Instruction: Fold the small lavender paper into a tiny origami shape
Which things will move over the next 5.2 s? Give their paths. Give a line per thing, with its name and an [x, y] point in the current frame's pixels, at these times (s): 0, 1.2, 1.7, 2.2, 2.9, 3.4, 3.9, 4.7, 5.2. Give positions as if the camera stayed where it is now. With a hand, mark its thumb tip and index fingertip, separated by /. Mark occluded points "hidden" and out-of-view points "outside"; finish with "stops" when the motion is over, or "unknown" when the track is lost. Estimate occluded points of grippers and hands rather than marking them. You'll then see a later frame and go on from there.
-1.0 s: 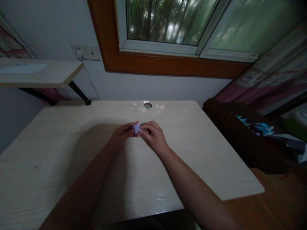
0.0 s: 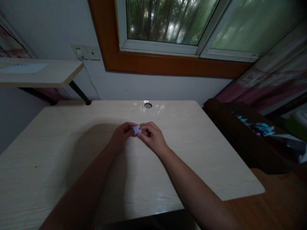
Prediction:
right hand: [138, 135]/[139, 130] [142, 131]/[141, 130] [142, 130]/[141, 130] [142, 132]/[141, 128] [141, 132]/[140, 131] [140, 132]/[141, 131] [140, 133]/[141, 126] [142, 132]/[140, 130] [142, 131]/[140, 129]

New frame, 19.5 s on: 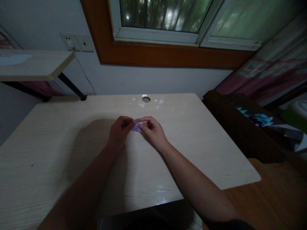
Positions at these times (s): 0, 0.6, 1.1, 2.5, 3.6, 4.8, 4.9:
left hand: [134, 123]/[131, 121] [133, 123]/[135, 122] [136, 124]/[135, 125] [130, 120]/[128, 119] [130, 120]/[131, 117] [137, 126]/[136, 129] [137, 126]/[136, 128]
right hand: [140, 126]/[140, 121] [140, 125]/[140, 123] [140, 126]/[140, 124] [145, 121]/[149, 115] [141, 124]/[140, 126] stops

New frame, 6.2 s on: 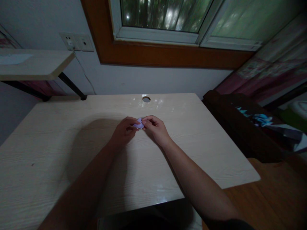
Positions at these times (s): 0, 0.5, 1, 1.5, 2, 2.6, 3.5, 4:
left hand: [138, 130]/[139, 124] [137, 129]/[137, 126] [137, 126]/[138, 124] [136, 125]/[139, 123] [135, 126]/[138, 122] [137, 128]/[134, 120] [138, 128]/[140, 124] [137, 127]/[139, 123]
right hand: [143, 122]/[143, 122] [143, 126]/[142, 125] [141, 129]/[141, 126] [141, 131]/[140, 128] [142, 129]/[142, 128] [144, 125]/[143, 125] [145, 123]/[142, 122] [143, 129]/[143, 123]

